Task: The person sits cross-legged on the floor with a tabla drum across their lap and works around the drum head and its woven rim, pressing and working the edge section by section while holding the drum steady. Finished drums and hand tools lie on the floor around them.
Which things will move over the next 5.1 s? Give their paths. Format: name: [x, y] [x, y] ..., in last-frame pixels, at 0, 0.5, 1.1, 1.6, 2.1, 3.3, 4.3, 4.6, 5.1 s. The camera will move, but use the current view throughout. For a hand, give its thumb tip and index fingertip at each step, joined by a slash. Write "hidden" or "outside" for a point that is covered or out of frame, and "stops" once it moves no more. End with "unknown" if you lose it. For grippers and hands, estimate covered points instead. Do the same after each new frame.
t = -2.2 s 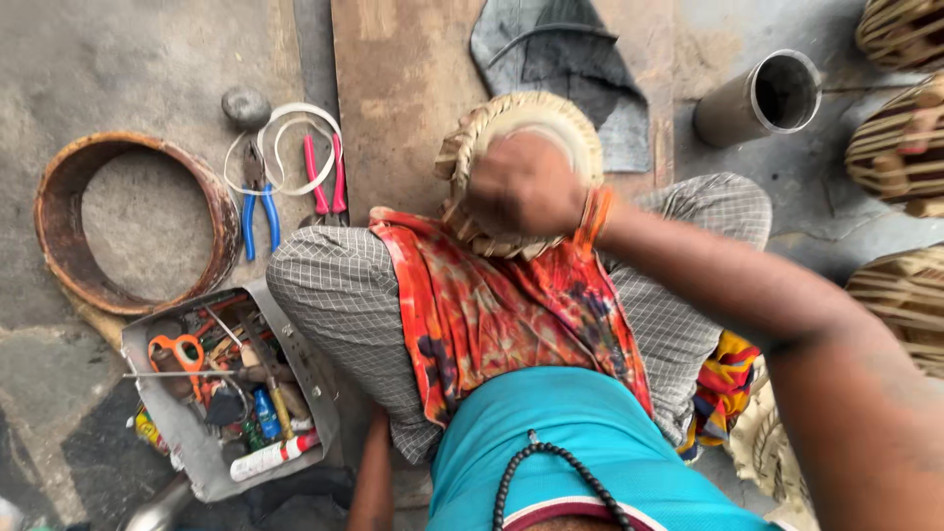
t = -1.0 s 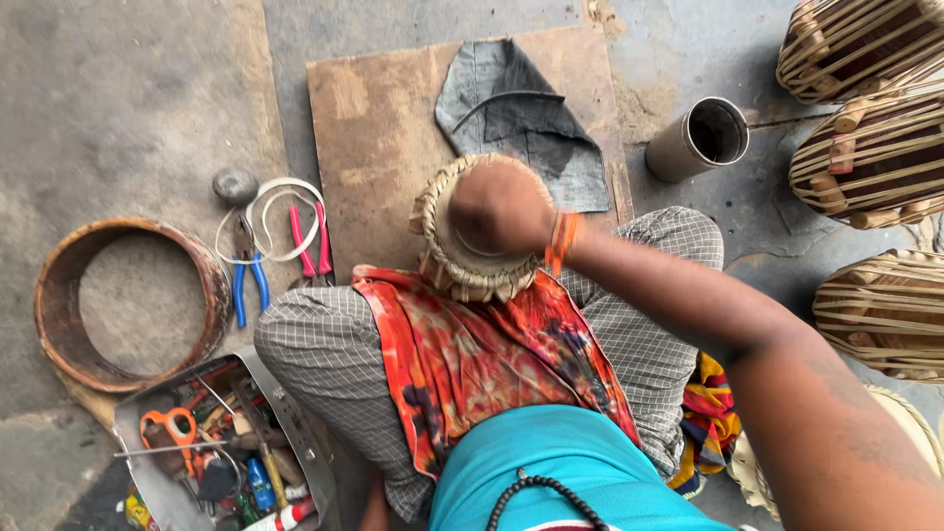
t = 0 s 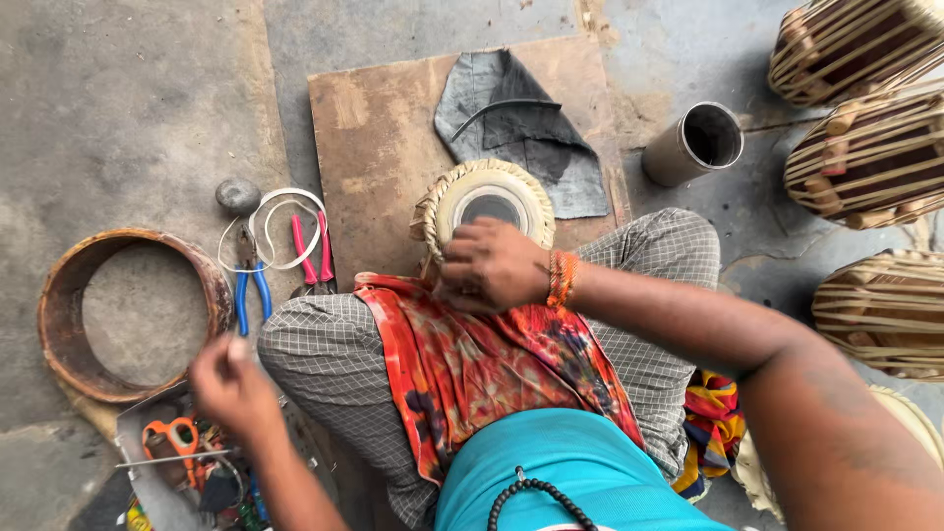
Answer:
small tabla drum with woven rim: [485, 226] [485, 238] [502, 235] [472, 211] [460, 203] [498, 221] [501, 220] [499, 219] [490, 221]
smooth black polishing stone: hidden hidden hidden hidden hidden hidden [432, 276] [427, 288] [437, 305]
left hand: [237, 342]/[230, 342] [462, 278]/[418, 194] [492, 173]/[486, 172] [542, 168]/[531, 163] [482, 117]/[468, 121] [542, 159]/[548, 157] [455, 225]/[440, 197] [459, 229]/[436, 220] [486, 258]/[451, 262]
right hand: [459, 277]/[471, 259] [455, 227]/[450, 199] [529, 235]/[549, 177] [500, 280]/[538, 185] [476, 260]/[508, 155] [522, 284]/[544, 201] [524, 322]/[522, 237] [519, 301]/[506, 233] [509, 261]/[495, 219]

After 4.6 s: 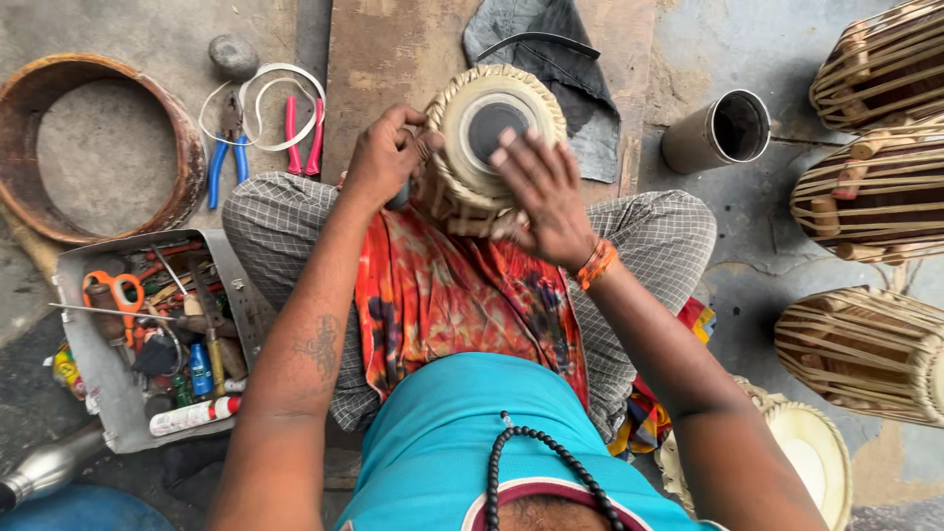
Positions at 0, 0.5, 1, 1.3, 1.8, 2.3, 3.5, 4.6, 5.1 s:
smooth black polishing stone: [398, 196] [404, 216] [411, 237] [382, 182] [353, 112] [362, 109] [553, 237] hidden hidden
left hand: [447, 139]/[425, 127] [467, 178]/[430, 175] [430, 174]/[418, 167] [385, 117]/[369, 129] [340, 44]/[332, 65] [357, 39]/[342, 61] [478, 197]/[438, 99] [478, 215]/[413, 136] [500, 79]/[511, 91]
right hand: [489, 230]/[494, 151] [490, 185]/[486, 132] [511, 187]/[527, 123] [499, 198]/[513, 135] [477, 204]/[473, 134] [521, 151]/[534, 72] [561, 203]/[542, 204] [443, 110]/[431, 101] [417, 172]/[427, 164]

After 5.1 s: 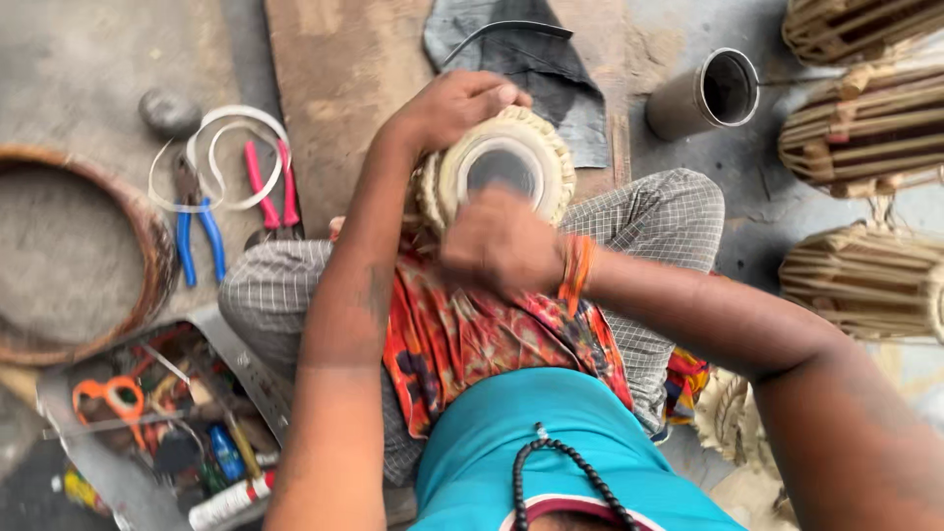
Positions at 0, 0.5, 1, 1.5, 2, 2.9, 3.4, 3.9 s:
small tabla drum with woven rim: [497, 180] [496, 200] [492, 188] [499, 178] [490, 205] [492, 199] [494, 185] [500, 177]
left hand: [510, 96]/[519, 104] [484, 86]/[459, 93] [490, 102]/[498, 104] [490, 99]/[501, 105] [490, 115]/[500, 109] [474, 92]/[490, 105] stops
right hand: [450, 234]/[460, 222] [447, 174]/[474, 161] [453, 221]/[477, 205] [471, 223]/[488, 205] [448, 175]/[466, 156] [433, 170]/[447, 149] [447, 200]/[456, 178] [472, 209]/[480, 188]

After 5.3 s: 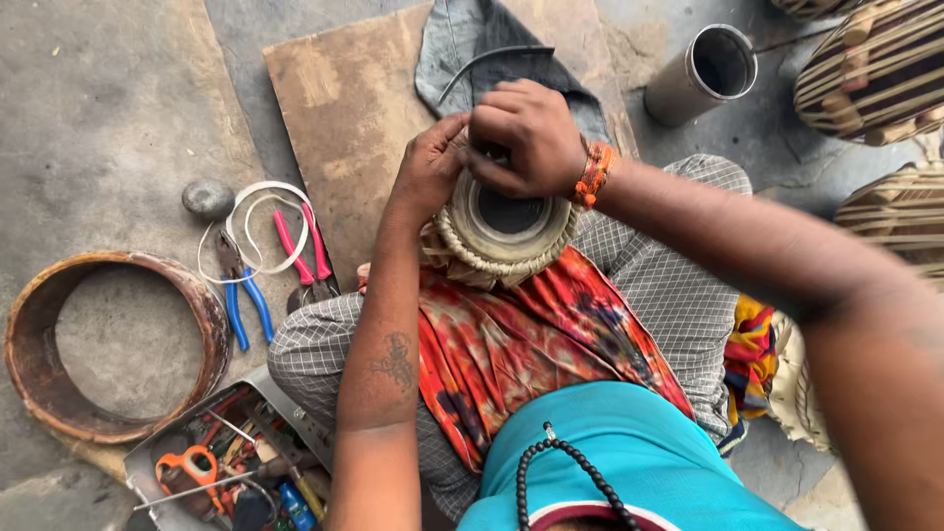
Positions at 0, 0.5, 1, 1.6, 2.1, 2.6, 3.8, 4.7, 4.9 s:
small tabla drum with woven rim: [506, 212] [506, 198] [505, 206] [510, 204] [503, 218] [514, 199] [515, 203] [514, 212] [518, 194]
smooth black polishing stone: [496, 152] hidden hidden hidden hidden hidden hidden [513, 142] hidden
left hand: [475, 139]/[489, 115] [472, 128]/[488, 123] [457, 126]/[480, 130] [460, 136]/[436, 137] [477, 136]/[487, 127] [473, 134]/[479, 132] [466, 140]/[447, 151] [479, 130]/[480, 116] [475, 131]/[466, 129]
right hand: [484, 204]/[486, 183] [489, 200]/[498, 183] [461, 235]/[445, 213] [481, 222]/[474, 198] [498, 193]/[498, 168] [491, 257]/[486, 238] [493, 205]/[500, 194] [476, 202]/[487, 182] [469, 244]/[495, 222]

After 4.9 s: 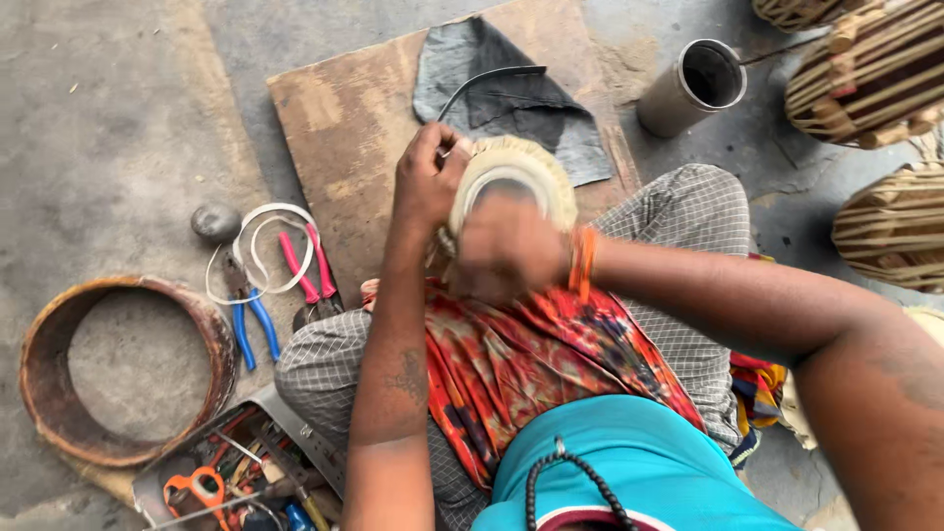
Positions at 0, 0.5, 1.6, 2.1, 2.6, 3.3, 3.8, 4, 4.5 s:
small tabla drum with woven rim: [507, 204] [506, 225] [505, 204] [497, 221] [501, 217] [505, 233] [512, 216] [504, 238] [507, 218]
left hand: [464, 145]/[455, 143] [467, 150]/[475, 130] [448, 138]/[452, 145] [451, 146]/[469, 136] [453, 139]/[462, 147] [468, 160]/[471, 133] [467, 160]/[477, 149] [468, 155]/[479, 142] [463, 158]/[472, 153]
right hand: [460, 252]/[484, 230] [470, 197]/[483, 179] [442, 259]/[444, 240] [453, 226]/[441, 204] [448, 257]/[456, 234] [480, 209]/[476, 182] [477, 300]/[494, 257] [485, 237]/[485, 208] [468, 292]/[485, 265]

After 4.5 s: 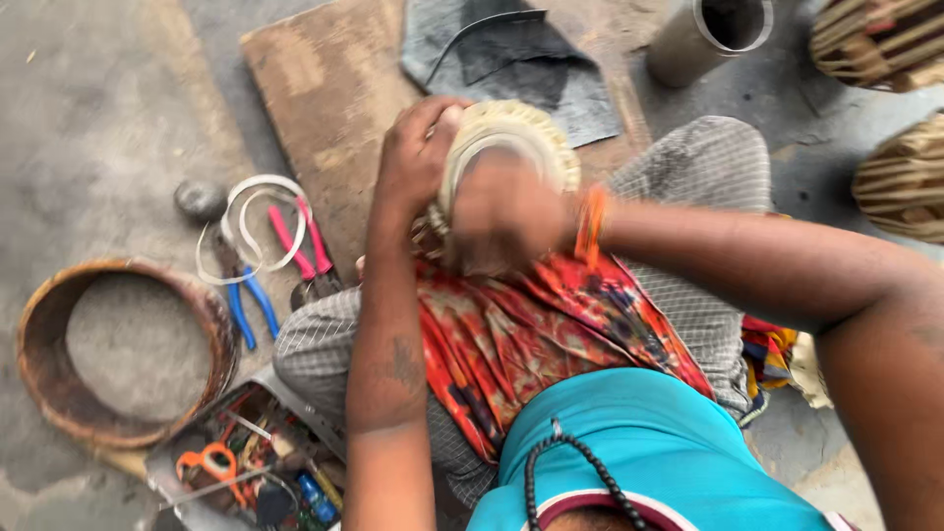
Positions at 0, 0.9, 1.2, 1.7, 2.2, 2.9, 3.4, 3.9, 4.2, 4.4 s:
small tabla drum with woven rim: [503, 177] [499, 180] [500, 179] [499, 205] [498, 183] [498, 176] [493, 199] [503, 173] [500, 176] [498, 193]
left hand: [453, 113]/[462, 106] [456, 109]/[469, 106] [452, 112]/[454, 121] [458, 111]/[462, 91] [452, 116]/[442, 127] [460, 112]/[462, 107] [454, 100]/[442, 111] [457, 112]/[438, 108] [463, 112]/[472, 95] [460, 112]/[467, 83]
right hand: [462, 259]/[480, 230] [478, 254]/[472, 241] [466, 258]/[451, 242] [472, 215]/[463, 185] [472, 265]/[480, 244] [471, 258]/[487, 240] [476, 209]/[466, 188] [489, 241]/[478, 220] [480, 216]/[473, 194] [475, 166]/[475, 142]

